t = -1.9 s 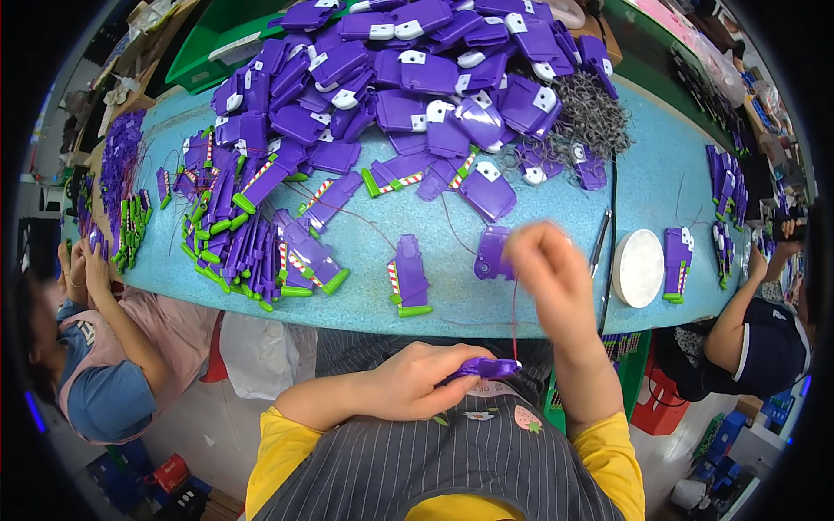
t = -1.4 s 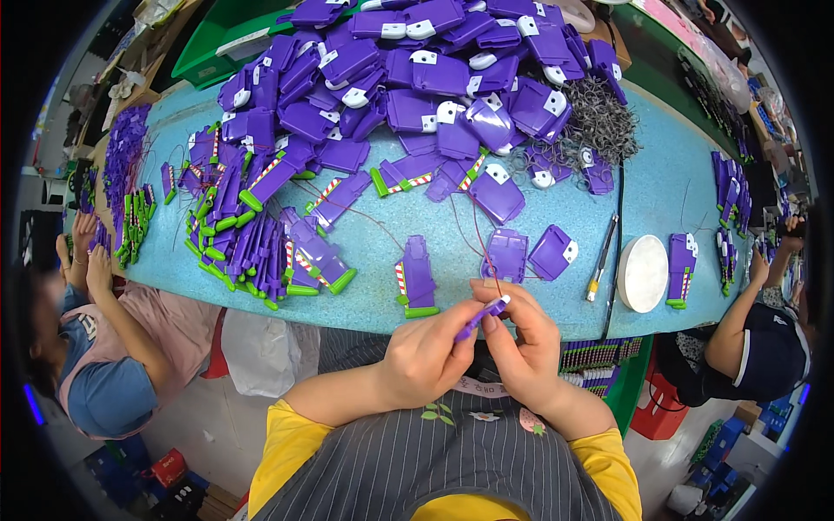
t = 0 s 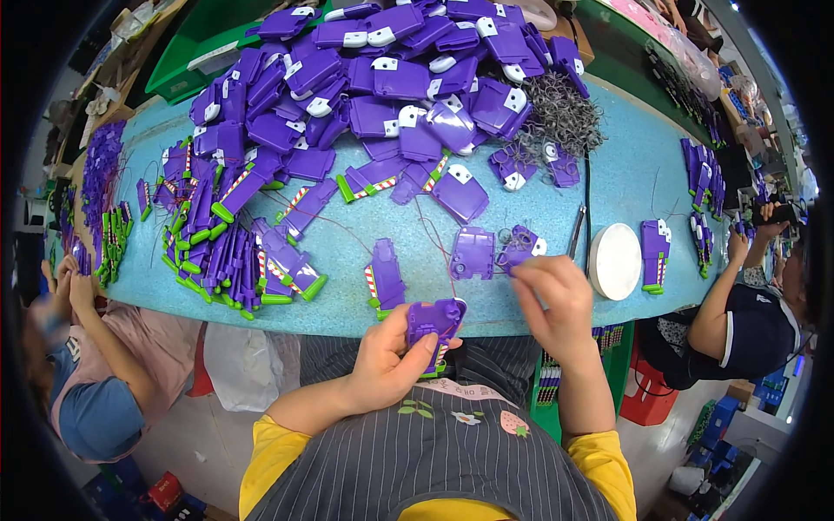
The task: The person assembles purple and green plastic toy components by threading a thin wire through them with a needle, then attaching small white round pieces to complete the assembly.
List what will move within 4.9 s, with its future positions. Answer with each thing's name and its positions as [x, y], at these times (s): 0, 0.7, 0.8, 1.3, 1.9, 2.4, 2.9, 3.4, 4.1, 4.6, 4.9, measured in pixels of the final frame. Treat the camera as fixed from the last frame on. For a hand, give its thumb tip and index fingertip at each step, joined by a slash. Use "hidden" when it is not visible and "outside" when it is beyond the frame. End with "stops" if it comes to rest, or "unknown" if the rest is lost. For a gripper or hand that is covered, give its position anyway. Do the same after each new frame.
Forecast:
purple toy wing assembly with green tip: [433, 331] [427, 319] [427, 314] [454, 272] [451, 275] [468, 269] [460, 267] [464, 279] [432, 250] [416, 282] [435, 282]
tangled bunch of metal springs: [516, 245] [527, 223] [524, 222] [507, 266] [506, 272] [509, 257] [508, 263] [507, 270] [469, 247] [409, 192] [409, 192]
tangled bunch of metal springs: hidden hidden hidden hidden hidden hidden hidden hidden hidden [523, 178] [553, 216]
left hand: [433, 339]/[443, 314] [428, 324]/[437, 296] [429, 320]/[438, 292] [450, 254]/[467, 237] [452, 252]/[467, 241] [468, 263]/[476, 236] [460, 260]/[466, 233] [462, 270]/[476, 248] [438, 251]/[443, 226] [417, 277]/[425, 250] [435, 277]/[444, 249]
right hand: [530, 274]/[529, 265] [536, 239]/[542, 233] [538, 235]/[543, 232] [524, 265]/[517, 259] [524, 283]/[520, 277] [521, 274]/[518, 268] [527, 279]/[513, 283] [519, 288]/[510, 287] [527, 256]/[519, 257] [528, 202]/[534, 196] [560, 217]/[561, 210]

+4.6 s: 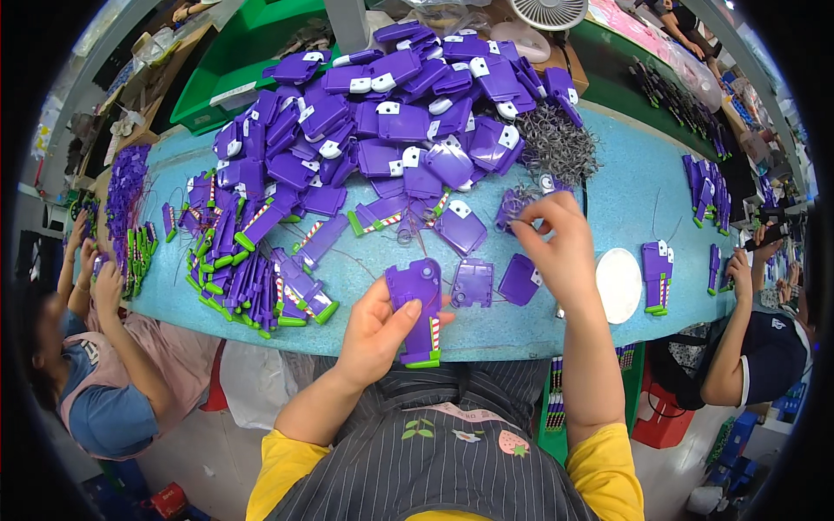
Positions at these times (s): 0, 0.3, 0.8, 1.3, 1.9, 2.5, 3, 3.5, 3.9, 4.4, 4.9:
purple toy wing assembly with green tip: [417, 307] [434, 307] [472, 282] [465, 279] [454, 214] [473, 314] [476, 348] [482, 350] [476, 351] [494, 359] [497, 375]
tangled bunch of metal springs: [520, 208] [547, 243] [520, 272] [509, 280] [484, 253] [458, 227] stops
small metal torsion spring: hidden hidden hidden hidden hidden [512, 302] [504, 352] [631, 310] [630, 307] [516, 356] [517, 368]
left hand: [418, 302]/[426, 278] [434, 303]/[443, 277] [468, 264]/[485, 254] [462, 265]/[476, 254] [453, 208]/[462, 176] [473, 313]/[483, 282] [477, 348]/[492, 323] [478, 360]/[491, 332] [473, 364]/[489, 336] [484, 373]/[505, 342] [483, 387]/[506, 363]
right hand: [525, 231]/[530, 225] [554, 243]/[555, 237] [535, 283]/[536, 277] [528, 294]/[527, 285] [515, 213]/[524, 204] [522, 299]/[520, 299] [511, 359]/[517, 355] [636, 327]/[645, 327] [637, 326]/[642, 325] [532, 362]/[529, 356] [534, 368]/[539, 358]

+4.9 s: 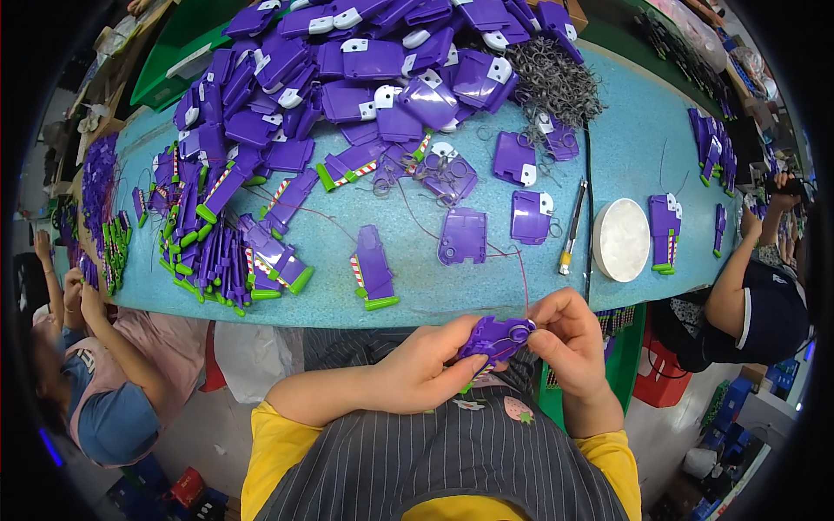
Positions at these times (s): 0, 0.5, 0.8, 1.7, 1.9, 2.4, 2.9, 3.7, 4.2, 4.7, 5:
purple toy wing assembly with green tip: [494, 344] [459, 368] [451, 360] [465, 371] [465, 368] [468, 357] [463, 336] [692, 283] [673, 231] [664, 232] [664, 232]
purple cover with white corner: [530, 216] [530, 216] [506, 234] [471, 352] [476, 347] [472, 352] [462, 328] [696, 276] [670, 218] [662, 215] [662, 215]
small metal torsion spring: [516, 335] [472, 358] [468, 328] hidden hidden hidden hidden hidden hidden hidden hidden
purple cover with white corner: [515, 158] [515, 158] [515, 158] [515, 158] [515, 158] [515, 158] [515, 158] [515, 158] [542, 167] [468, 321] [457, 315]
left hand: [478, 357]/[503, 329] [450, 384]/[481, 353] [448, 369]/[465, 329] [476, 379]/[482, 349] [470, 363]/[475, 341] [464, 374]/[471, 353] [457, 334]/[463, 318] [507, 267]/[544, 210] [519, 186]/[538, 166] [444, 362]/[453, 305] [435, 340]/[447, 303]
right hand: [535, 335]/[540, 324] [531, 258]/[545, 226] [516, 240]/[528, 205] [483, 352]/[484, 320] [491, 341]/[516, 293] [480, 366]/[498, 348] [475, 367]/[481, 353] [688, 289]/[698, 279] [669, 228]/[688, 222] [461, 358]/[479, 281] [448, 344]/[474, 286]

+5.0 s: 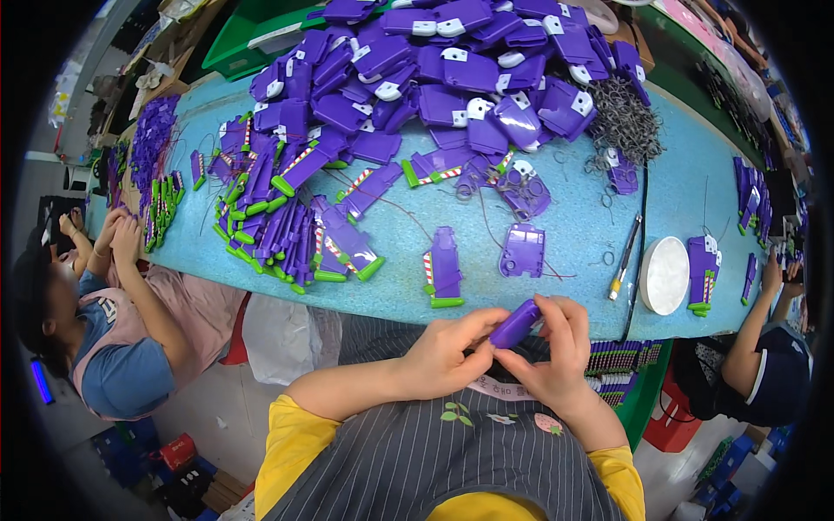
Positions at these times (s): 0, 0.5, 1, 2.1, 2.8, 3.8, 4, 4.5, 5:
small metal torsion spring: [607, 258] [607, 258] [607, 258] [607, 258] [607, 258] [607, 258] [606, 257] [631, 268] [666, 297]
purple cover with white corner: [516, 323] [577, 266] stops
purple housing half: [509, 331] [342, 234] [435, 256] [498, 320] [526, 368] [505, 316] [486, 317] [492, 336] [523, 370]
purple wing with striped edge and green tip: [444, 267] [444, 267] [509, 320] [492, 360] hidden [517, 361] [503, 349] [511, 357] [522, 391]
left hand: [488, 344]/[506, 311] [334, 234]/[349, 229] [426, 265]/[448, 246] [491, 339]/[503, 314] [507, 374]/[523, 350] [501, 339]/[512, 306] [483, 337]/[496, 304] [490, 356]/[501, 325] [508, 385]/[527, 367]
right hand: [499, 350]/[536, 298] [497, 320]/[526, 253] [534, 364]/[533, 335] [531, 318]/[540, 299] [556, 277]/[562, 278] [525, 329]/[518, 313] [617, 276]/[620, 263] [646, 268]/[650, 266] [678, 293]/[681, 306]

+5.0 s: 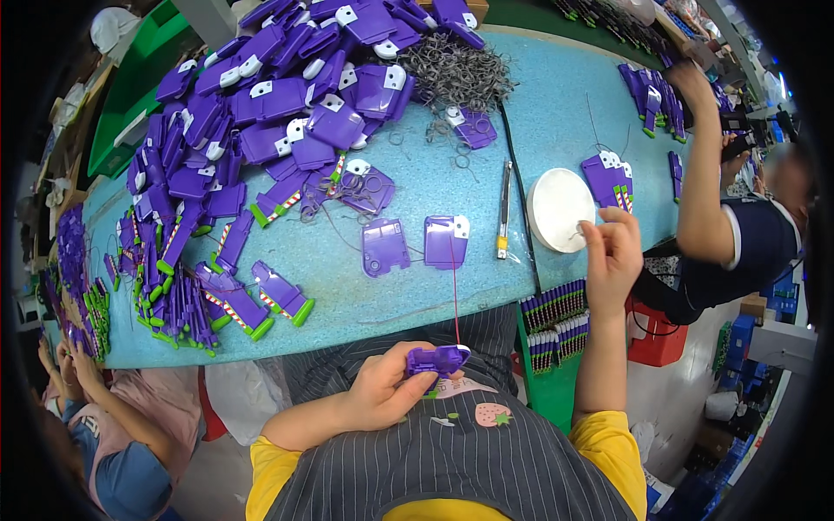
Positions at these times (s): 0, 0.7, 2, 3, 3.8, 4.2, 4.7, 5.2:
small metal torsion spring: [577, 232] [478, 298] [409, 346] hidden hidden hidden hidden hidden
purple cover with white corner: [446, 241] [446, 241] [443, 240] [420, 349] [412, 345] [399, 344] [396, 332] [665, 167]
purple housing half: [435, 361] [451, 303] [392, 356] [419, 358] [417, 353] [404, 352] [400, 341] hidden
purple wing with striped edge and green tip: [431, 384] [447, 353] [405, 394] [418, 395] [427, 372] [432, 359] [569, 275] [657, 203]
left hand: [425, 380]/[438, 357] [447, 329]/[457, 287] [395, 389]/[413, 355] [426, 373]/[427, 347] [415, 362]/[418, 339] [392, 349]/[392, 332] [404, 345]/[394, 322] [274, 127]/[283, 85]
right hand: [586, 224]/[597, 236] [499, 292]/[492, 292] [460, 276]/[467, 242] [436, 350]/[432, 310] [432, 359]/[440, 328] [420, 374]/[424, 357] [417, 352]/[417, 337] [663, 186]/[671, 170]

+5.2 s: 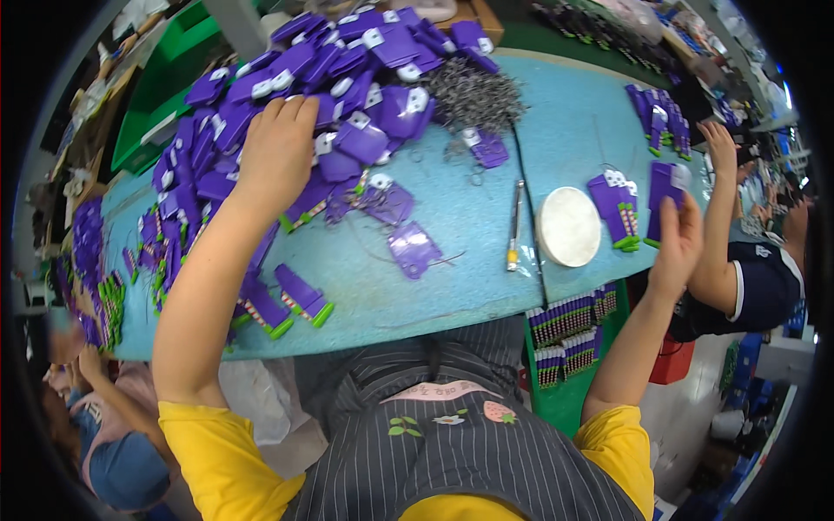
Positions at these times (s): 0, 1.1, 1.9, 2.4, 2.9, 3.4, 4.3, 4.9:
purple cover with white corner: [669, 186] [619, 192] stops
purple wing with striped edge and green tip: [661, 221] [625, 225] stops
purple cover with white corner: hidden [420, 324] [461, 257] stops
purple housing half: hidden [422, 331] [285, 297] [352, 285] [431, 341] [395, 329] [423, 360] [389, 320]
purple wing with striped edge and green tip: [262, 306] [262, 306] [348, 302] [376, 329] [410, 384] [389, 361] [401, 391] [393, 357]
left hand: [305, 139]/[316, 100] [412, 350]/[414, 308] [274, 301]/[292, 290] [341, 300]/[362, 277] [421, 342]/[438, 331] [403, 346]/[401, 319] [411, 370]/[422, 345] [396, 344]/[391, 313]
right hand: [667, 205]/[675, 189] [422, 359]/[433, 298] [376, 341]/[366, 321] [427, 358]/[408, 338] [414, 286]/[401, 266] [429, 317]/[424, 296] [439, 256]/[445, 245] [405, 327]/[397, 309]

